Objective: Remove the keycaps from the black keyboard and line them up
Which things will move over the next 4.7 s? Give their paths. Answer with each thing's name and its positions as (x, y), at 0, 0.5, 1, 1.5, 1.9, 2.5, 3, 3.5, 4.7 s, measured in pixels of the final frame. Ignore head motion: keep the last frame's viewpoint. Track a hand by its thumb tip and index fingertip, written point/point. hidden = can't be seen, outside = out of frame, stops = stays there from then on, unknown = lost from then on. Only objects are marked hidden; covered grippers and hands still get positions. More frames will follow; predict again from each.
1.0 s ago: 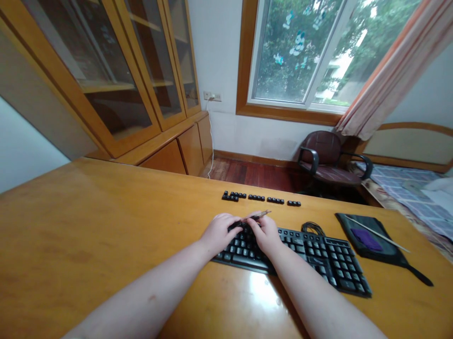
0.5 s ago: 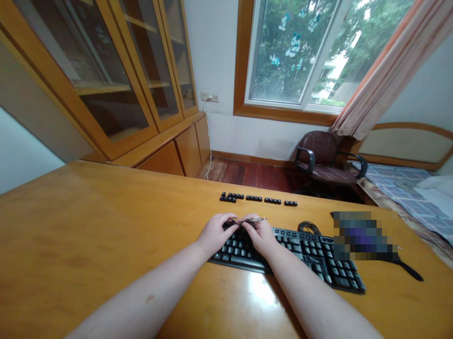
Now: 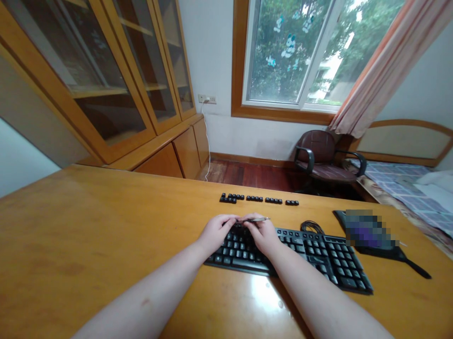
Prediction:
wire keycap puller: (253, 219) (247, 231) (251, 219) (245, 228) (264, 215) (242, 199) (243, 199) (242, 198) (257, 193)
black keycap: (237, 223) (235, 224) (238, 225) (236, 225) (248, 208) (239, 202) stops
left hand: (234, 219)/(240, 219) (235, 219)/(239, 220) (235, 221)/(239, 220) (235, 226)/(236, 212) (238, 224)/(240, 218) (241, 229)/(242, 226) (241, 229)/(241, 225) (242, 229)/(241, 225) (243, 233)/(245, 226)
right hand: (246, 222)/(239, 222) (242, 232)/(237, 230) (245, 224)/(242, 225) (240, 230)/(234, 220) (249, 211)/(249, 206) (241, 204)/(243, 204) (241, 203)/(241, 202) (239, 202)/(240, 202) (254, 191)/(249, 199)

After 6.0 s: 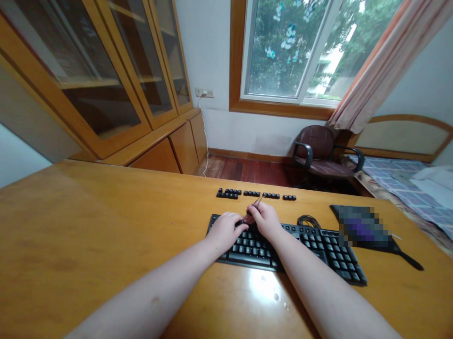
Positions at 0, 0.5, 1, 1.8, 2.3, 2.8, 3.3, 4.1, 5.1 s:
wire keycap puller: (253, 208) (257, 206) (256, 206) (256, 210) (265, 203) (246, 196) (245, 195) (245, 195) (259, 201)
black keycap: hidden (240, 215) (241, 216) (240, 213) (252, 200) (241, 197) stops
left hand: (247, 226)/(246, 225) (242, 219)/(245, 212) (239, 213)/(241, 214) (238, 212)/(238, 207) (236, 208)/(239, 207) (233, 207)/(240, 211) (234, 208)/(240, 212) (235, 209)/(240, 213) (248, 228)/(250, 219)
right hand: (249, 205)/(249, 213) (251, 206)/(246, 212) (250, 208)/(245, 214) (249, 209)/(244, 206) (252, 202)/(250, 197) (243, 198)/(244, 199) (243, 198)/(244, 199) (242, 197)/(243, 198) (259, 192)/(255, 195)

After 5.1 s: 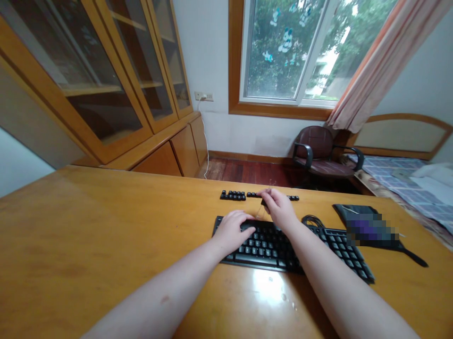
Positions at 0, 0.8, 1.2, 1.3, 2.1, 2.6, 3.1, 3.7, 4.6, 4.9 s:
wire keycap puller: (263, 202) (255, 222) (262, 210) (266, 206) (262, 214) (262, 211) (266, 205) (254, 217) (252, 197) (252, 198)
black keycap: hidden hidden hidden (256, 224) (249, 220) (249, 221) (246, 218) (244, 217) (249, 200) (249, 200)
left hand: (253, 229)/(254, 220) (254, 233)/(254, 229) (253, 229)/(255, 223) (252, 225)/(255, 221) (251, 223)/(254, 219) (252, 227)/(250, 221) (249, 222)/(249, 214) (249, 223)/(245, 220) (247, 220)/(246, 220) (246, 219)/(245, 219)
right hand: (263, 193)/(259, 196) (249, 228)/(252, 228) (257, 210)/(258, 218) (262, 205)/(261, 213) (256, 216)/(252, 220) (257, 212)/(252, 219) (262, 206)/(256, 203) (251, 220)/(247, 216) (252, 201)/(251, 200) (251, 202)/(251, 201)

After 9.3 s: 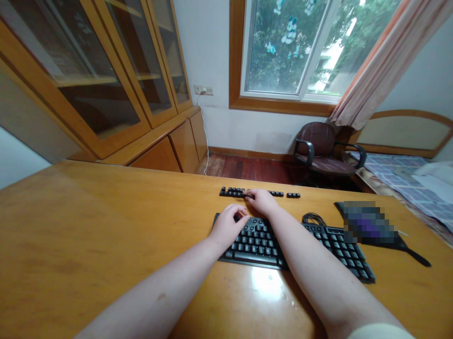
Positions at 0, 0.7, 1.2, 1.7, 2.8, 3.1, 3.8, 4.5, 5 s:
wire keycap puller: (249, 195) (251, 193) (251, 193) (251, 193) (292, 198) (291, 199) (279, 206) (266, 212) (262, 221)
left hand: (246, 216)/(246, 216) (246, 217)/(246, 217) (246, 217)/(247, 217) (246, 217)/(246, 215) (220, 200)/(219, 192) (221, 199)/(219, 191) (221, 199)/(218, 192) (260, 239)/(262, 221) (258, 231)/(260, 228)
right hand: (247, 198)/(245, 196) (252, 196)/(249, 195) (252, 196)/(250, 197) (252, 196)/(249, 195) (290, 198)/(282, 199) (289, 199)/(280, 200) unknown

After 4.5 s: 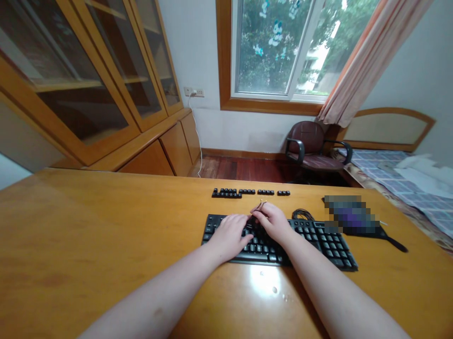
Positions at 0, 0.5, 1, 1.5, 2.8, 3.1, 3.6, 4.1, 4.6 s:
wire keycap puller: (256, 211) (253, 220) (267, 207) (267, 209) (270, 210) (254, 181) (248, 192) stops
black keycap: hidden hidden (248, 219) (245, 212) (256, 206) (247, 182) (246, 196) stops
left hand: (252, 238)/(253, 220) (250, 230)/(252, 227) (253, 223)/(254, 218) (249, 214)/(250, 211) (249, 209)/(248, 206) (254, 223)/(256, 221) stops
right hand: (255, 212)/(252, 217) (248, 227)/(247, 227) (260, 209)/(255, 215) (257, 211)/(250, 213) (260, 208)/(257, 203) (251, 185)/(250, 182) (246, 198)/(247, 196) stops

